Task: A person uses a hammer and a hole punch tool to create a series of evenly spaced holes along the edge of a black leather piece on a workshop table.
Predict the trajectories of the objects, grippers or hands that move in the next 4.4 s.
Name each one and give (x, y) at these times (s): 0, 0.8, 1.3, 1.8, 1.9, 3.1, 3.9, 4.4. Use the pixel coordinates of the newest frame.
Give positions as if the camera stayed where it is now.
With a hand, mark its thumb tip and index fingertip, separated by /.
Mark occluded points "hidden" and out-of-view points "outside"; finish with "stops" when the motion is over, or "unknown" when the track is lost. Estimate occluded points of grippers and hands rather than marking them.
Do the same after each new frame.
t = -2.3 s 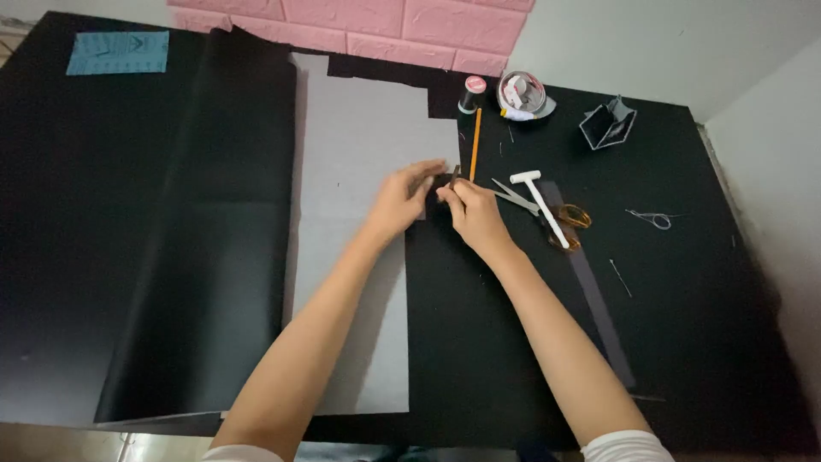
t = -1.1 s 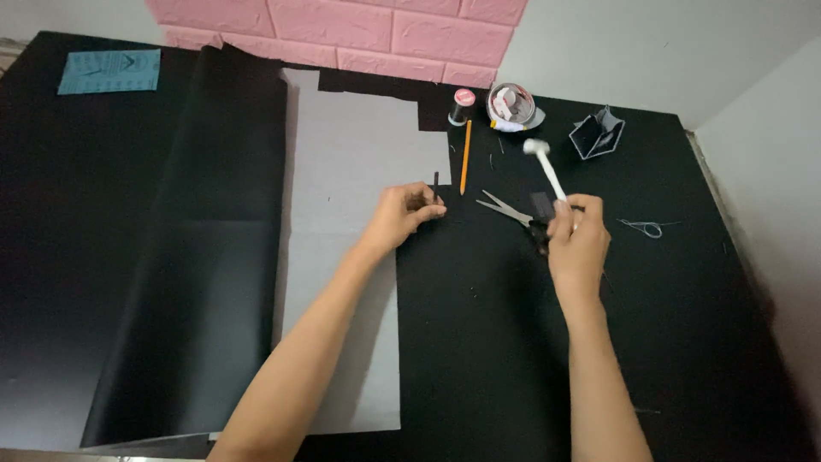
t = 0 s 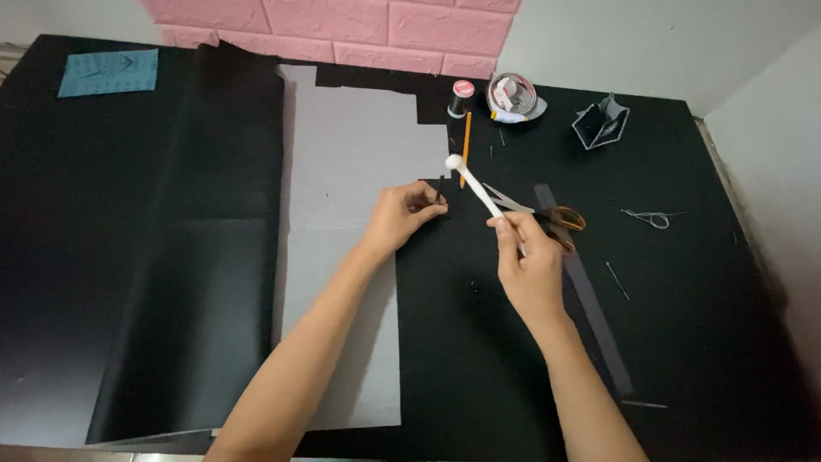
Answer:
right hand: (499, 223)/(489, 224) (491, 226)/(488, 226) (490, 229)/(493, 236) (494, 228)/(495, 235) (492, 229)/(493, 238) (490, 229)/(491, 253) (493, 228)/(488, 240) (484, 232)/(483, 247)

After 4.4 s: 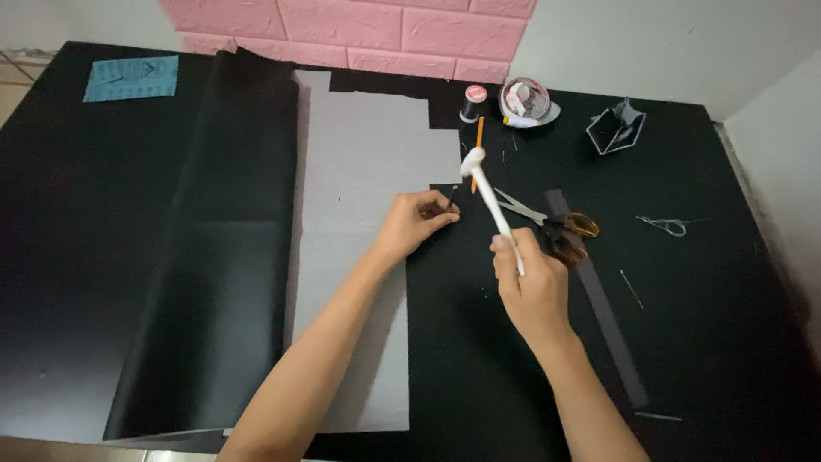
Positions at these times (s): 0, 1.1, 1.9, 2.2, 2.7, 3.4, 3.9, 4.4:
white hammer: (491, 201) (497, 201) (487, 203) (480, 210) (480, 211) (482, 209) (549, 206) (525, 209)
right hand: (496, 238)/(495, 253) (503, 239)/(499, 254) (491, 243)/(494, 256) (487, 242)/(490, 259) (488, 242)/(489, 259) (491, 241)/(489, 258) (546, 218)/(555, 233) (523, 220)/(543, 221)

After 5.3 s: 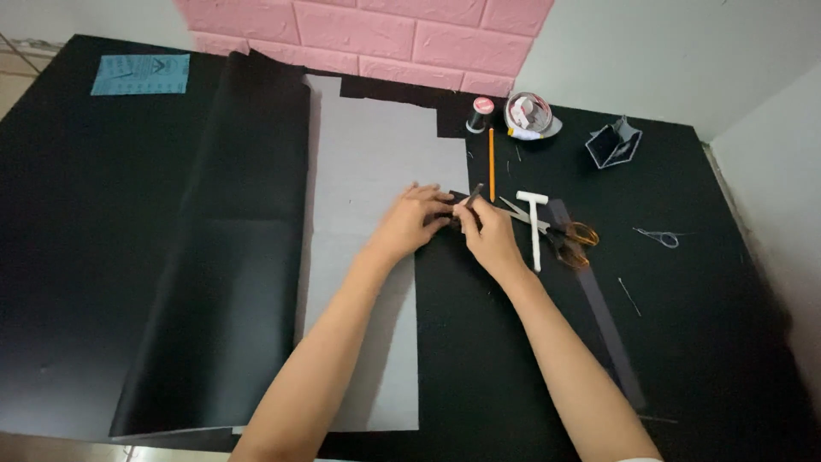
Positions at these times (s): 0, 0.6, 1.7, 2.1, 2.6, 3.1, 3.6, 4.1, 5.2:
white hammer: (534, 227) (534, 227) (534, 227) (534, 227) (535, 223) (532, 184) (517, 205) stops
left hand: (450, 221)/(454, 211) (447, 221)/(448, 212) (469, 206)/(467, 184) (474, 206)/(476, 198) (471, 221)/(471, 212) stops
right hand: (453, 205)/(456, 217) (460, 203)/(459, 214) (469, 209)/(468, 222) (467, 214)/(470, 219) (530, 251)/(544, 258) (539, 232)/(526, 236) (523, 238)/(531, 259) (540, 232)/(539, 257) (538, 241)/(536, 263)

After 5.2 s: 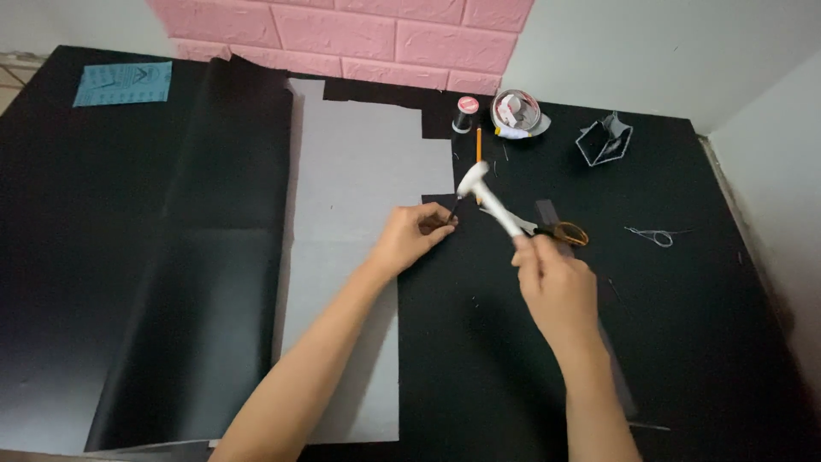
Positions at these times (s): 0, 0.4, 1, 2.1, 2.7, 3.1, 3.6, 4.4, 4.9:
white hammer: (495, 207) (500, 202) (518, 195) (491, 211) (497, 203) (489, 209) (495, 210) stops
right hand: (520, 244)/(519, 267) (527, 239)/(521, 254) (540, 235)/(527, 256) (514, 239)/(515, 263) (523, 234)/(518, 264) (513, 233)/(514, 269) (522, 234)/(519, 268) stops

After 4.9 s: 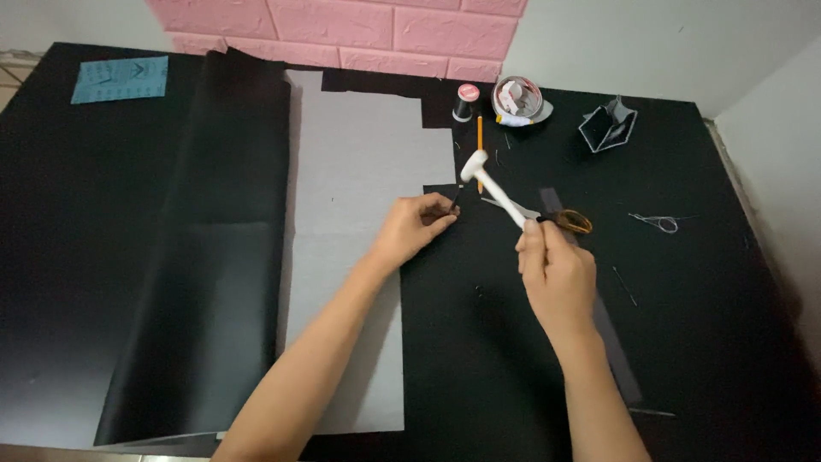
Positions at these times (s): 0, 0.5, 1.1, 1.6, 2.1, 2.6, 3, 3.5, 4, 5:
white hammer: (499, 195) (505, 190) (527, 200) (504, 220) (498, 193) (498, 193) (498, 193) (498, 193) (498, 193) (525, 202)
left hand: (456, 219)/(455, 210) (455, 216)/(457, 208) (449, 196)/(449, 193) (443, 191)/(451, 185) (440, 209)/(446, 202) (439, 207)/(443, 200) (435, 204)/(442, 197) (435, 205)/(443, 198) (452, 194)/(458, 179) (458, 207)/(457, 197)
right hand: (529, 223)/(521, 258) (535, 220)/(522, 255) (537, 224)/(538, 246) (481, 215)/(494, 207) (443, 200)/(451, 206) (451, 192)/(458, 203) (451, 196)/(457, 206) (450, 199)/(456, 206) (460, 203)/(462, 206) (528, 228)/(532, 239)

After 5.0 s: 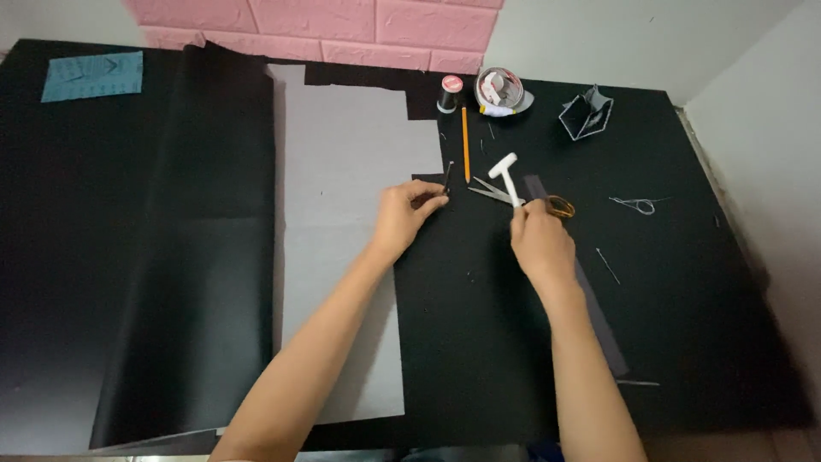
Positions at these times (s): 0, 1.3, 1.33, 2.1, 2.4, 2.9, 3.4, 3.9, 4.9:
white hammer: (511, 187) (497, 175) (493, 178) (493, 183) (483, 188) (494, 180) (509, 180) (505, 179) (491, 185)
right hand: (515, 213)/(519, 224) (506, 210)/(501, 216) (503, 213)/(499, 218) (501, 214)/(499, 225) (488, 215)/(493, 230) (500, 210)/(500, 231) (513, 210)/(513, 230) (512, 208)/(507, 225) (505, 212)/(498, 229)

